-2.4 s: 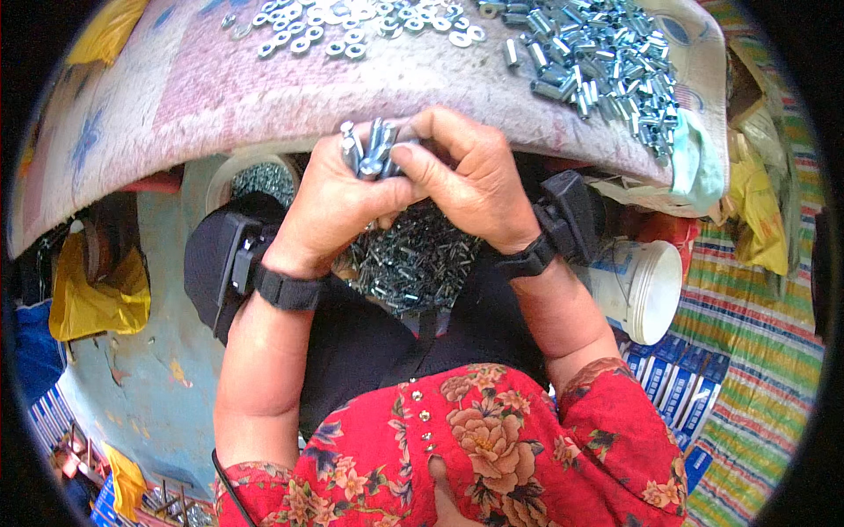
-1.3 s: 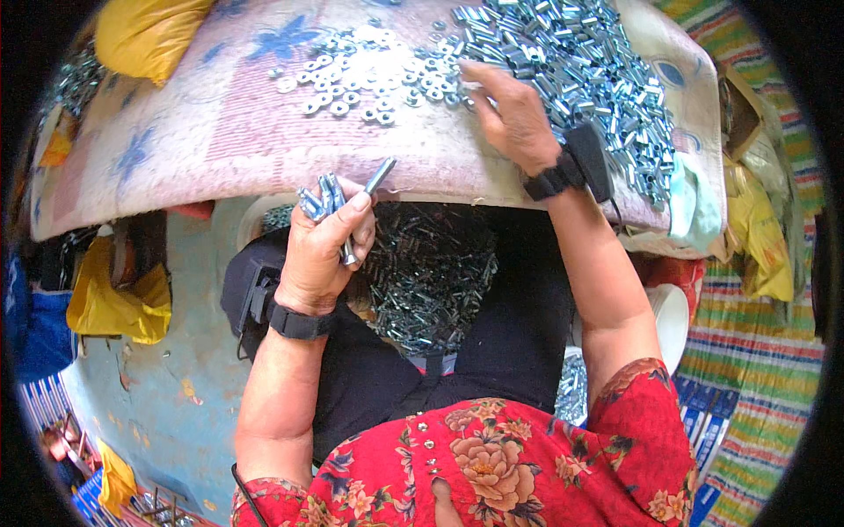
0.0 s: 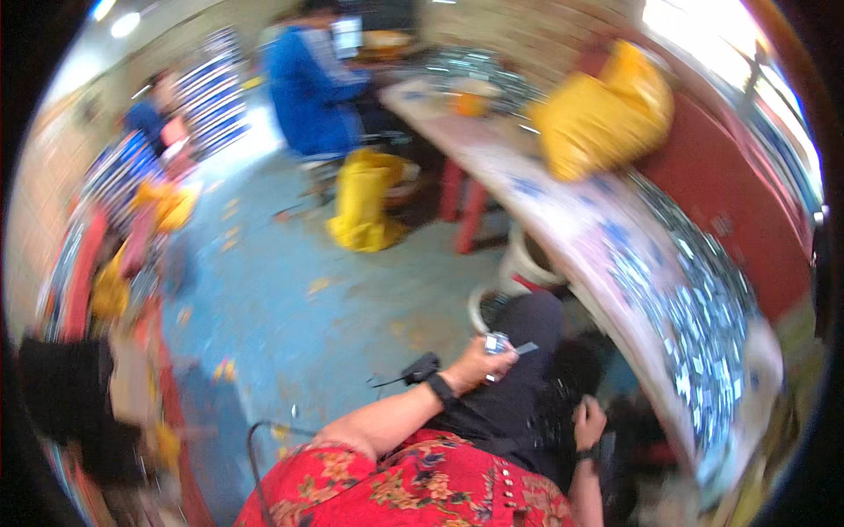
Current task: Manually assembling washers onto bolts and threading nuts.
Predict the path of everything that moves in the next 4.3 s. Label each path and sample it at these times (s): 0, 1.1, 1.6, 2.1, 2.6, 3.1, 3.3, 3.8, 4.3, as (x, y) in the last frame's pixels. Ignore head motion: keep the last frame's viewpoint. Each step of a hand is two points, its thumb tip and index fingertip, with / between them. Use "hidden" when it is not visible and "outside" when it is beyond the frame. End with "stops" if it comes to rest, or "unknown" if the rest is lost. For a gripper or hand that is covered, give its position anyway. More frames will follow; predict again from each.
bunch of steel bolts: (496, 345) (496, 341) (485, 347) (521, 337) (608, 347) (600, 340) (603, 341) (598, 354) (598, 359)
steel bolt: (524, 349) (522, 345) (512, 352) (545, 343) (630, 358) (623, 348) (627, 350) (617, 369) (616, 363)
metal sleeve: hidden hidden hidden (717, 345) (657, 349) (669, 341) (656, 343) (636, 365) (618, 363)
left hand: (515, 357)/(513, 358) (512, 351)/(508, 352) (504, 358)/(499, 359) (538, 346)/(534, 349) (621, 359)/(617, 365) (616, 349)/(613, 356) (617, 350)/(615, 357) (611, 371)/(606, 372) (611, 377)/(608, 372)

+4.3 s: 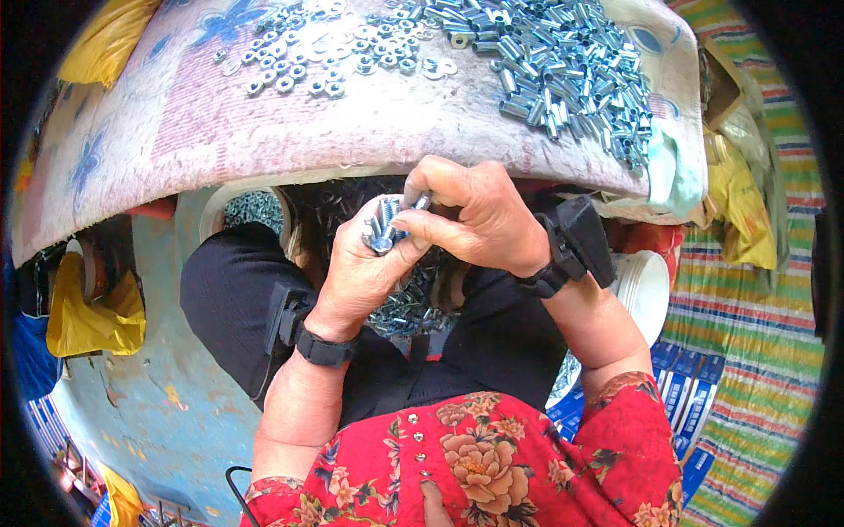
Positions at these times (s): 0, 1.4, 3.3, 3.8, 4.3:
bunch of steel bolts: (382, 227) (329, 216) (368, 153) (370, 142) (374, 141)
steel bolt: (417, 208) (383, 190) (416, 113) (417, 103) (422, 107)
metal sleeve: (421, 204) (378, 198) (414, 120) (415, 110) (421, 111)
flat steel washer: hidden (455, 70) (432, 83) (423, 81) (425, 97)
left hand: (430, 236)/(417, 222) (362, 208)/(375, 199) (393, 128)/(418, 133) (399, 118)/(420, 119) (408, 119)/(420, 125)
right hand: (403, 219)/(414, 204) (459, 73)/(460, 65) (450, 82)/(448, 75) (437, 80)/(436, 66) (440, 89)/(432, 74)

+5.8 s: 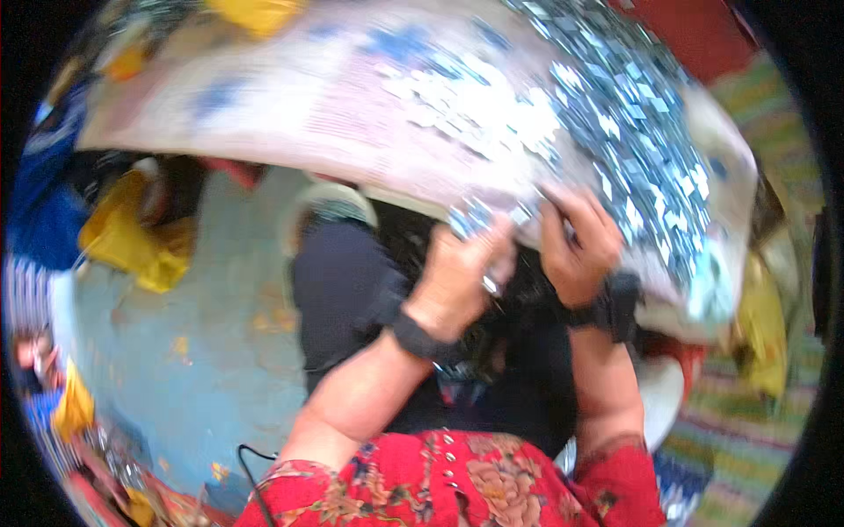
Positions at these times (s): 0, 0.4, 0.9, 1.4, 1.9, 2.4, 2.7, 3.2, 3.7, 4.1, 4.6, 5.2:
bunch of steel bolts: (471, 220) (386, 323) (363, 353) (420, 362) (505, 281) (475, 231) (485, 238) (494, 258) (496, 279) (498, 276) (493, 253) (490, 270)
steel bolt: (521, 213) (446, 308) (428, 338) (480, 360) (550, 283) (516, 226) (528, 235) (531, 263) (527, 293) (536, 289) (536, 256) (536, 290)
metal sleeve: (518, 216) (442, 312) (424, 343) (476, 363) (546, 284) (512, 229) (523, 239) hidden hidden hidden hidden (537, 289)
flat steel washer: hidden hidden hidden hidden (551, 283) (514, 228) (525, 237) (534, 262) (528, 293) (534, 290) (534, 257) (551, 287)
steel hex nut: hidden hidden hidden hidden hidden (547, 147) (541, 229) (542, 264) (546, 300) (556, 295) (544, 251) (557, 285)
left hand: (498, 206)/(496, 221) (424, 318)/(433, 320) (407, 347)/(416, 346) (467, 370)/(468, 363) (541, 292)/(538, 298) (511, 236)/(512, 246) (518, 245)/(518, 253) (526, 271)/(523, 271) (520, 297)/(516, 296) (526, 295)/(522, 295) (527, 270)/(525, 272) (529, 304)/(532, 272)
right hand: (542, 192)/(543, 177) (473, 289)/(468, 281) (459, 321)/(451, 316) (495, 350)/(501, 348) (573, 264)/(579, 260) (559, 144)/(562, 139) (549, 237)/(543, 217) (550, 267)/(558, 256) (544, 309)/(554, 292) (553, 304)/(564, 290) (522, 367)/(499, 320) (550, 280)/(555, 282)

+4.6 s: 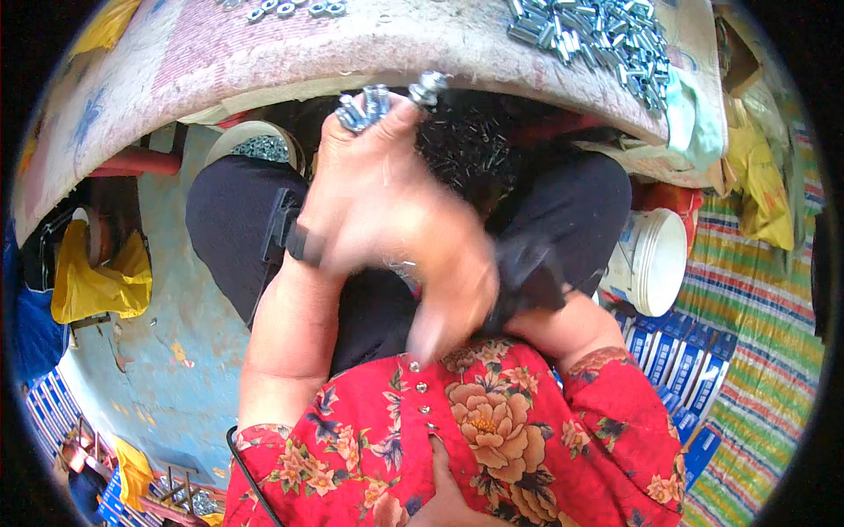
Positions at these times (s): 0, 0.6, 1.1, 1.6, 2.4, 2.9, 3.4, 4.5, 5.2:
bunch of steel bolts: (364, 109) (373, 131) (367, 138) (383, 143) (358, 132) (353, 128) (320, 128) (309, 124) (313, 115)
steel bolt: (423, 92) (444, 135) hidden hidden hidden hidden hidden hidden hidden
steel bolt: hidden hidden (418, 132) (435, 124) (425, 105) (427, 105) (389, 99) (368, 83) (368, 74)
metal sleeve: hidden hidden hidden hidden (514, 48) (455, 84) (382, 105) (362, 92) (364, 82)
flat steel washer: (422, 95) (463, 125) hidden hidden hidden hidden hidden hidden hidden
flat steel washer: hidden hidden outside outside outside outside outside outside (368, 46)
steel hex nut: (433, 83) (471, 120) hidden hidden hidden hidden hidden hidden hidden
left hand: (417, 112)/(419, 117) (436, 153)/(433, 117) (415, 149)/(421, 131) (411, 131)/(427, 133) (403, 125)/(414, 128) (401, 123)/(409, 117) (370, 119)/(381, 108) (347, 104)/(360, 98) (347, 95)/(365, 86)
right hand: (425, 234)/(379, 181) (456, 116)/(470, 119) (425, 114)/(430, 119) (444, 109)/(449, 108) (517, 51)/(514, 47) (464, 91)/(454, 34) (392, 52)/(392, 40) (438, 1)/outside (386, 57)/(378, 40)

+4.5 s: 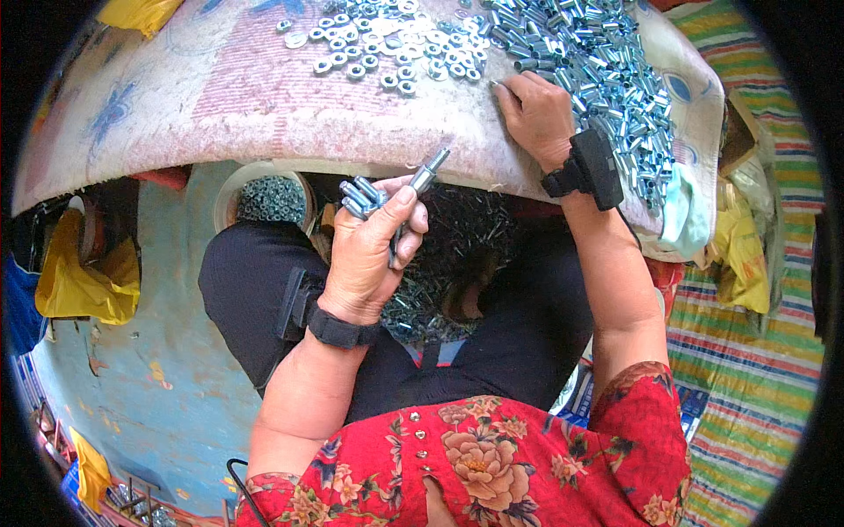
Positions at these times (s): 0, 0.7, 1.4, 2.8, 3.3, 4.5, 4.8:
bunch of steel bolts: (364, 199) (371, 193) (344, 189) (412, 207) (420, 222) stops
steel bolt: (427, 171) (430, 164) (405, 153) (479, 217) (494, 220) (488, 234) (487, 237)
metal sleeve: (421, 179) (426, 172) (399, 164) (475, 218) (485, 223) (484, 235) (485, 236)
flat steel washer: (497, 84) (446, 145) (405, 151) (493, 213) (499, 220) (502, 235) (502, 237)
steel hex nut: hidden hidden (425, 89) (513, 208) (515, 214) (518, 234) (516, 234)
left hand: (406, 191)/(415, 183) (410, 182)/(423, 173) (387, 177)/(401, 165) (458, 219)/(471, 213) (468, 230)/(475, 219) (471, 239)/(476, 233) (471, 238)/(474, 234)
right hand: (494, 90)/(502, 87) (457, 157)/(457, 142) (423, 103)/(430, 97) (515, 220)/(525, 203) (556, 211)/(535, 147) (534, 227)/(582, 159) (527, 235)/(566, 167)

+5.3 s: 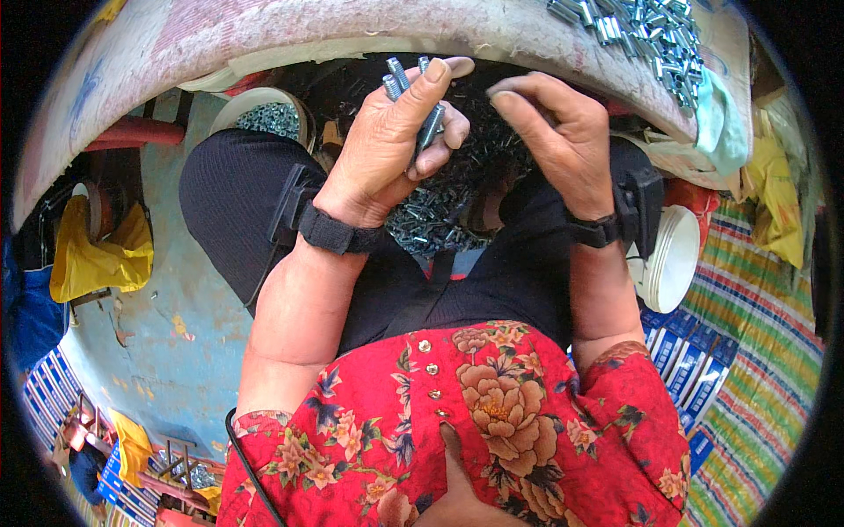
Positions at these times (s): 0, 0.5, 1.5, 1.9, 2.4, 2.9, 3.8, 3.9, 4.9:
bunch of steel bolts: (411, 95) (393, 108) (390, 99) (387, 87) (366, 94) (343, 84) (317, 98) (325, 92) (324, 92)
steel bolt: hidden (433, 119) (458, 76) (460, 65) (433, 83) (408, 55) (362, 52) (376, 54) (380, 57)
metal sleeve: hidden hidden outside (479, 48) (425, 86) (399, 63) (358, 64) (369, 66) (372, 68)
flat steel washer: hidden hidden hidden hidden hidden outside (362, 52) (377, 51) (380, 58)
left hand: (438, 67)/(467, 76) (413, 79)/(429, 105) (433, 85)/(441, 102) (435, 81)/(444, 94) (422, 88)/(428, 82) (381, 66)/(394, 65) (336, 65)/(371, 67) (347, 63)/(379, 67) (352, 69)/(379, 74)
right hand: (490, 105)/(492, 99) (441, 123)/(452, 116) (560, 18)/(557, 8) (499, 33)/(493, 11) (417, 57)/(426, 57) outside outside outside outside

